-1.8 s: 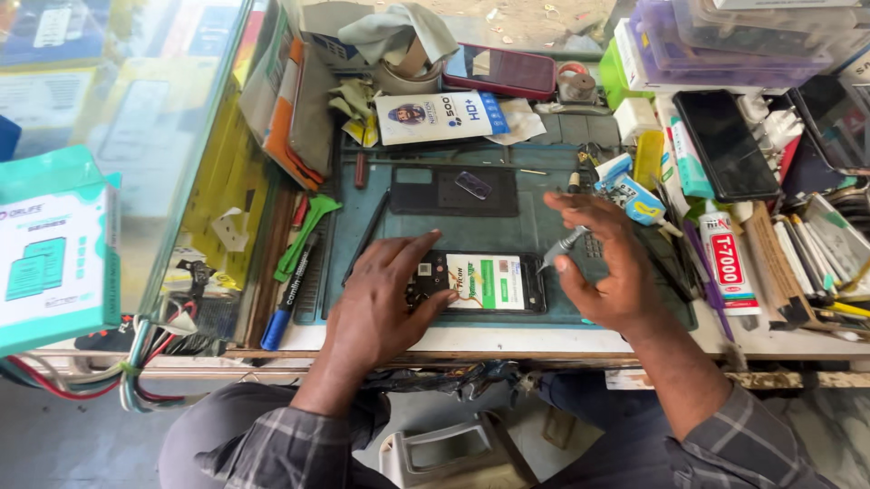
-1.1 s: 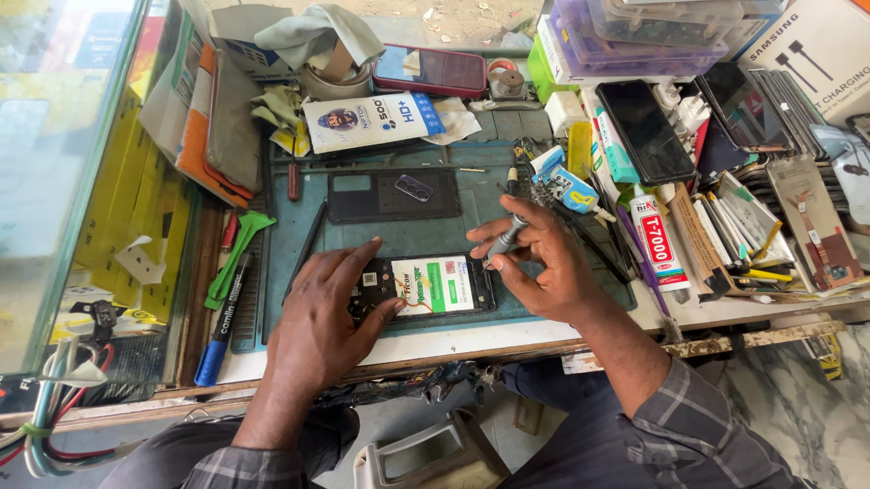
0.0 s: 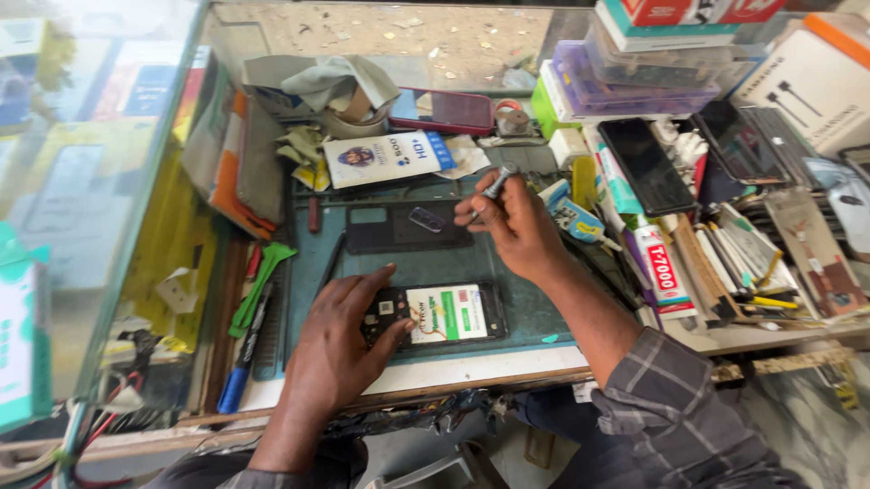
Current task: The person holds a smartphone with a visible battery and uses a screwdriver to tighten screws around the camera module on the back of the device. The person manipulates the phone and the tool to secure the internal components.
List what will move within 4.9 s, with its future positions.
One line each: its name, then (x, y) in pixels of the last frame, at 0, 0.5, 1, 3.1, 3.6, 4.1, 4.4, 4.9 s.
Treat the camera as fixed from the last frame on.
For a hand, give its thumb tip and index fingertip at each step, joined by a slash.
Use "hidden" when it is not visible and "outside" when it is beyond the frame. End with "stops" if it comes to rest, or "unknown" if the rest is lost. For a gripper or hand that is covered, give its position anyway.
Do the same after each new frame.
silver precision screwdriver: (492, 192) (517, 242) (518, 242) hidden hidden hidden (452, 235) (482, 237)
opened smartphone with exposed battery: (434, 314) (433, 311) (435, 309) hidden hidden hidden (376, 311) (407, 303)
right hand: (479, 201)/(482, 191) (502, 259)/(512, 209) (497, 263)/(509, 213) unknown

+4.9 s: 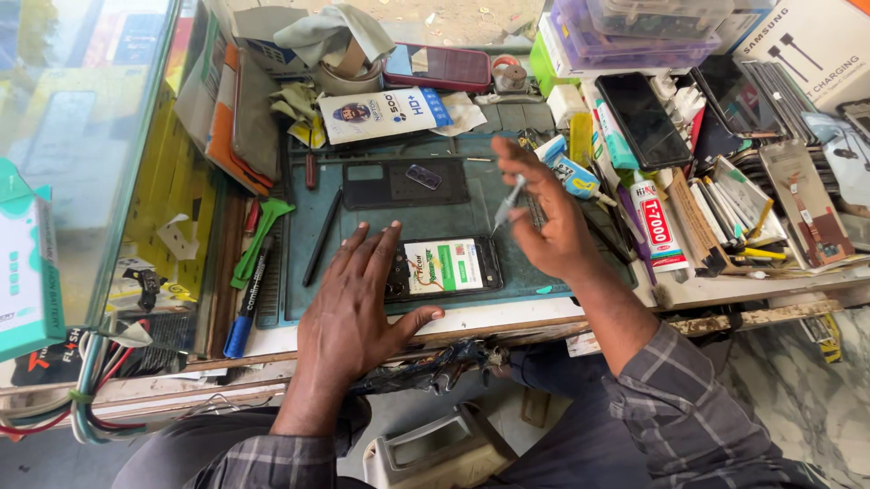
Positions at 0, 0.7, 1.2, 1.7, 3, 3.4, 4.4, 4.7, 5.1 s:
silver precision screwdriver: (508, 202) (518, 195) (491, 144) (507, 176) (504, 203) stops
left hand: (441, 313)/(390, 223) (441, 314)/(386, 227) (442, 311)/(386, 225) (428, 303)/(383, 225) (425, 301)/(385, 227) (424, 300)/(383, 225) (424, 297)/(378, 224) (354, 254)/(331, 210) (339, 251)/(324, 208)
right hand: (518, 213)/(499, 168) (504, 214)/(530, 140) (474, 155)/(480, 146) (495, 196)/(503, 151) (491, 212)/(485, 169) (500, 213)/(480, 171) (501, 213)/(482, 165) (506, 211)/(483, 164) (512, 214)/(480, 164)

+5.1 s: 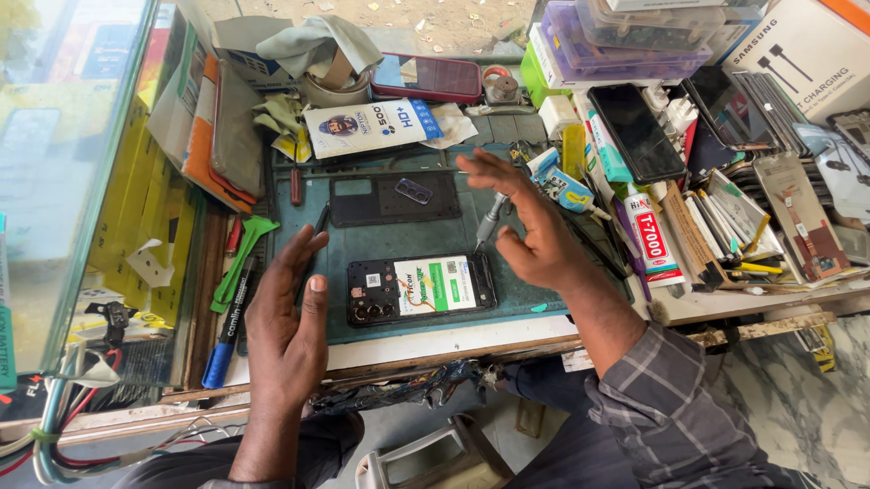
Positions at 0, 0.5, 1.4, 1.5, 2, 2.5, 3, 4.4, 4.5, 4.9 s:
silver precision screwdriver: (489, 219) (488, 222) (495, 216) (495, 212) (491, 213) (491, 181) (473, 157) (490, 138) (498, 135) (498, 137)
left hand: (322, 276)/(306, 230) (319, 276)/(306, 232) (331, 279)/(317, 234) (334, 280)/(318, 235) (340, 284)/(323, 237) (347, 286)/(327, 240) (350, 288)/(330, 241) (407, 327)/(396, 229) stops
right hand: (504, 232)/(469, 182) (503, 236)/(467, 185) (474, 234)/(476, 178) (478, 233)/(478, 170) (486, 226)/(490, 156) (480, 185)/(487, 170) (458, 159)/(472, 151) (471, 155)/(481, 128) (475, 153)/(485, 124) (474, 156)/(488, 126)

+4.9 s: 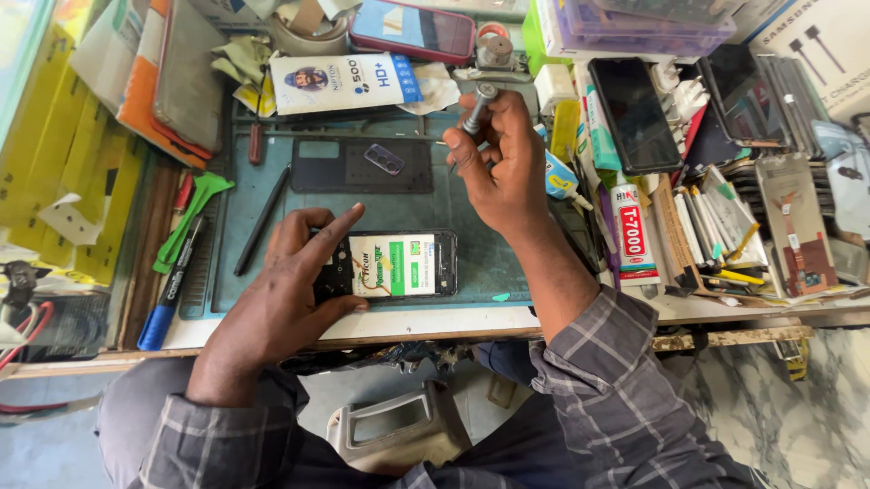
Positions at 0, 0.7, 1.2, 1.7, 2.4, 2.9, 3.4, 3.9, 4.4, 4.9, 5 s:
silver precision screwdriver: (474, 114) (500, 247) (485, 266) (479, 272) (464, 277) (473, 272) (481, 265) (477, 261) (481, 263) (491, 257) (500, 249)
left hand: (361, 309)/(358, 206) (360, 306)/(361, 220) (363, 303)/(355, 222) stops
right hand: (446, 133)/(465, 100) (478, 264)/(519, 203) (467, 286)/(494, 229) (459, 288)/(488, 242) (471, 274)/(459, 241) (465, 275)/(460, 249) (473, 277)/(472, 233) (466, 281)/(473, 224) (474, 277)/(485, 221) (492, 267)/(511, 209) (496, 261)/(523, 200)

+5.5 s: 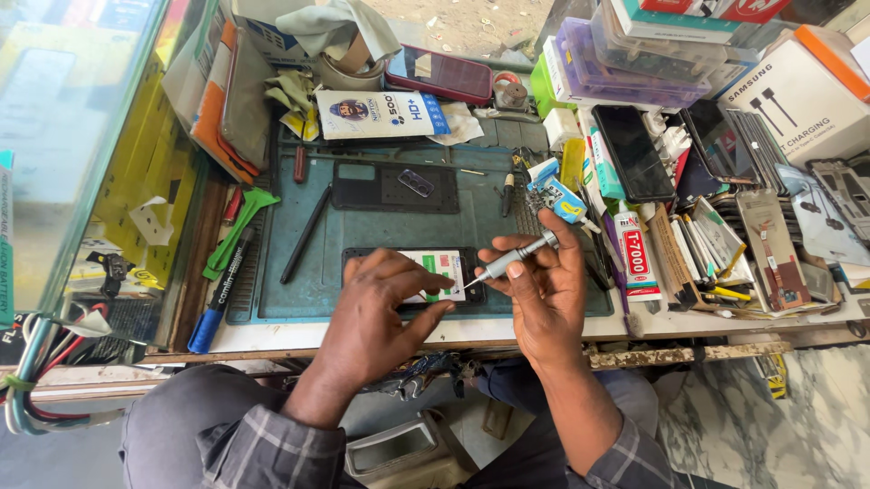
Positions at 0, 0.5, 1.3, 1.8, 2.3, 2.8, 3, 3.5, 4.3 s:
silver precision screwdriver: (513, 258) (515, 266) (508, 278) (534, 292) (597, 304) (532, 343) (514, 339) (480, 205) (403, 156)
left hand: (448, 312)/(445, 289) (454, 301)/(448, 300) (465, 319)/(464, 320) (467, 317)/(469, 317) (470, 326)/(467, 332) (473, 330)/(481, 339) (472, 326)/(472, 336) (486, 427)/(477, 405) (437, 409)/(436, 387)
right hand: (513, 265)/(541, 214) (520, 272)/(549, 219) (526, 273)/(528, 224) (532, 303)/(575, 245) (607, 310)/(667, 260) (498, 352)/(499, 326) (485, 340)/(488, 322) (458, 212)/(471, 206) (392, 175)/(395, 177)

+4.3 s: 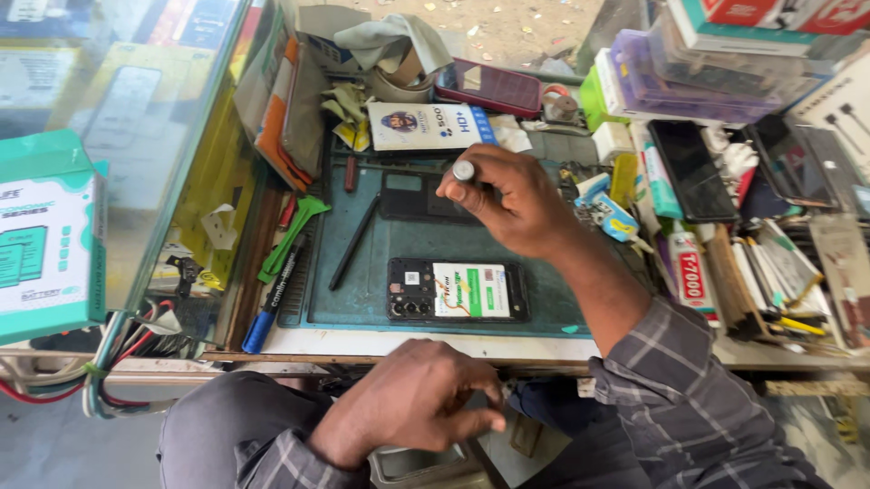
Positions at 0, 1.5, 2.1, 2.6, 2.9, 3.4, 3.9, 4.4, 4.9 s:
silver precision screwdriver: (464, 174) (439, 228) (442, 218) (452, 216) stops
opened smartphone with exposed battery: (458, 291) (458, 291) (460, 291) (473, 285) stops
left hand: (488, 429)/(487, 407) (404, 327)/(377, 295) (422, 323)/(386, 264) (436, 315)/(403, 271) stops
right hand: (453, 192)/(454, 193) (422, 267)/(406, 212) (433, 243)/(412, 195) (449, 244)/(420, 202) (451, 232)/(421, 194) (453, 230)/(422, 189) (451, 235)/(424, 187) (479, 225)/(420, 197) (451, 236)/(425, 169)

